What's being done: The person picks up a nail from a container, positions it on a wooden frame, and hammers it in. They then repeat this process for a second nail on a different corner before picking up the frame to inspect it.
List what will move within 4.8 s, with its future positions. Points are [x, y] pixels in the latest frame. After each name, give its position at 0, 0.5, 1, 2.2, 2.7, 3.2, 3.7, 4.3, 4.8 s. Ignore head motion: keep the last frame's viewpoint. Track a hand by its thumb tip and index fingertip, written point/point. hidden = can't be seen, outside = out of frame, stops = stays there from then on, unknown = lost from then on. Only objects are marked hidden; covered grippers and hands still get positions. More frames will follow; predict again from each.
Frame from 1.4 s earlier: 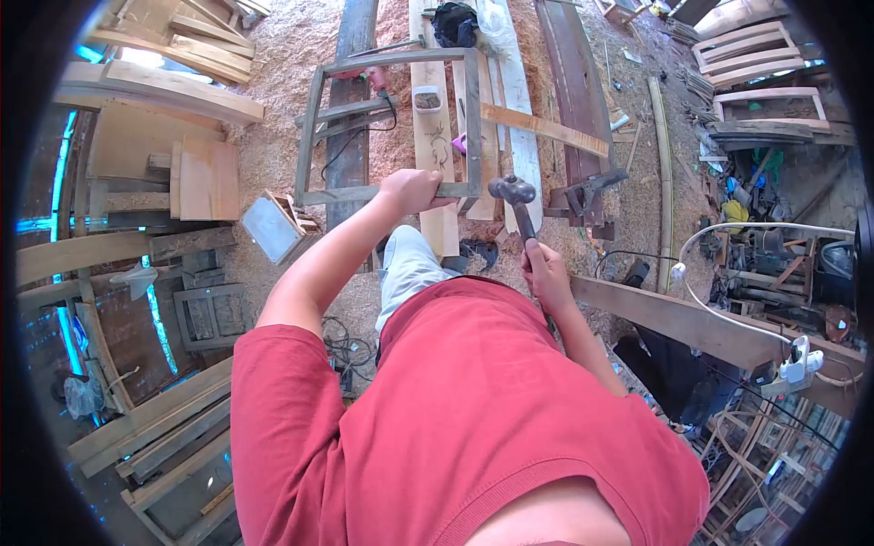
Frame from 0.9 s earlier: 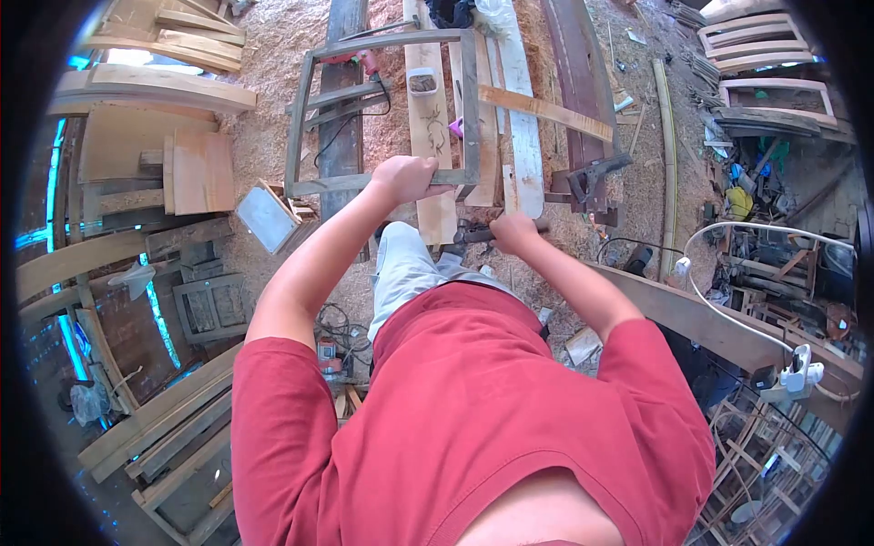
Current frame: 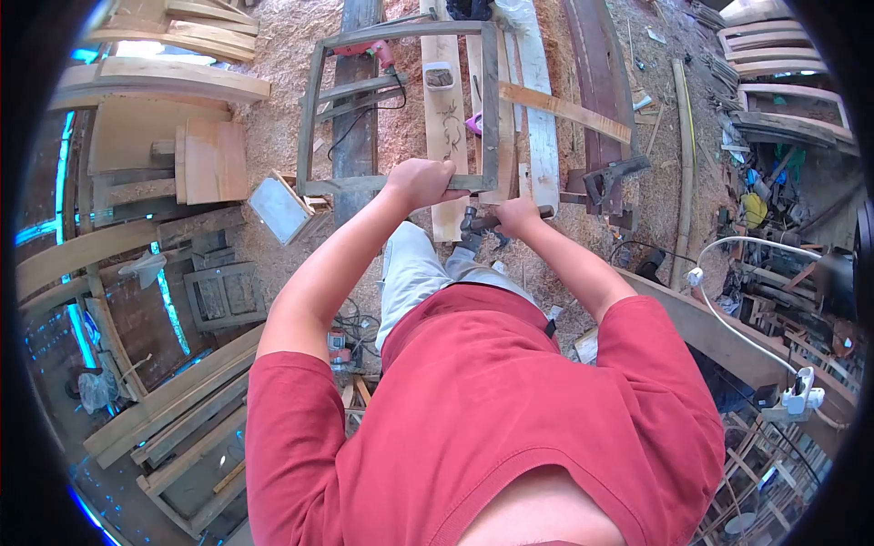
dark-handled hammer: [494, 221] [545, 226] [515, 221] [530, 212] [523, 217] [528, 219] [539, 219] [557, 235] [520, 226]
right hand: [498, 229]/[506, 221] [553, 242]/[549, 265] [526, 241]/[526, 265] [535, 238]/[529, 265] [530, 242]/[522, 268] [531, 245]/[525, 276] [539, 246]/[529, 273] [538, 257]/[528, 270] [519, 250]/[518, 263]

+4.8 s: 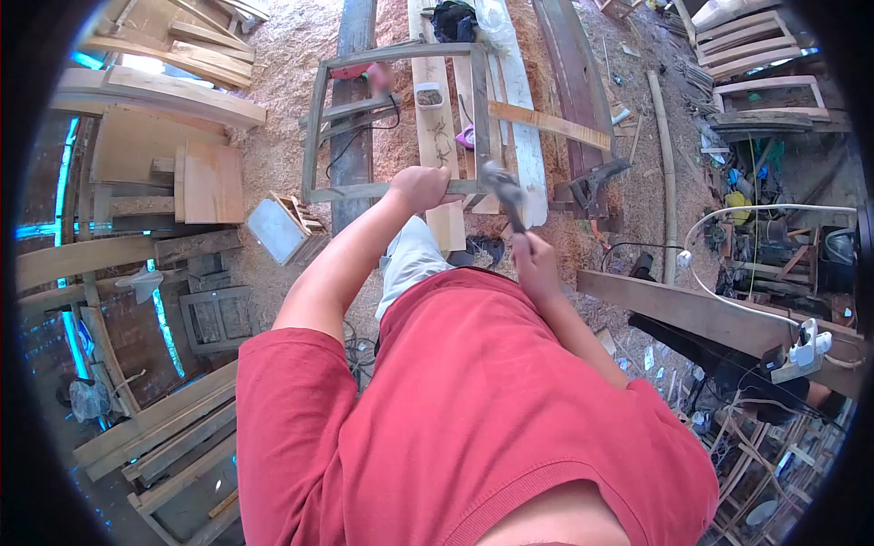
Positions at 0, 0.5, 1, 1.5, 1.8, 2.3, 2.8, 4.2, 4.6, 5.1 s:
weathered wooden frame: [396, 120] [398, 121] [399, 122] [398, 121] [397, 121] [397, 123] [398, 120] [408, 126] [392, 140] [383, 159]
dark-handled hammer: [513, 214] [506, 212] [509, 205] [516, 201] [508, 205] [523, 194] [523, 201] [519, 191] [505, 156] [497, 165]
left hand: [463, 197]/[435, 184] [462, 197]/[436, 183] [462, 198]/[435, 185] [463, 195]/[440, 179] [462, 195]/[439, 182] [467, 197]/[438, 189] [467, 194]/[439, 187] [427, 157]/[406, 154] [395, 158]/[382, 164] [376, 179]/[380, 203]
right hand: [514, 234]/[514, 251] [511, 234]/[512, 258] [517, 226]/[514, 253] [523, 225]/[516, 252] [518, 223]/[518, 252] [531, 214]/[523, 243] [527, 214]/[526, 245] [523, 202]/[524, 213] [503, 171]/[509, 173] [441, 175]/[444, 177]

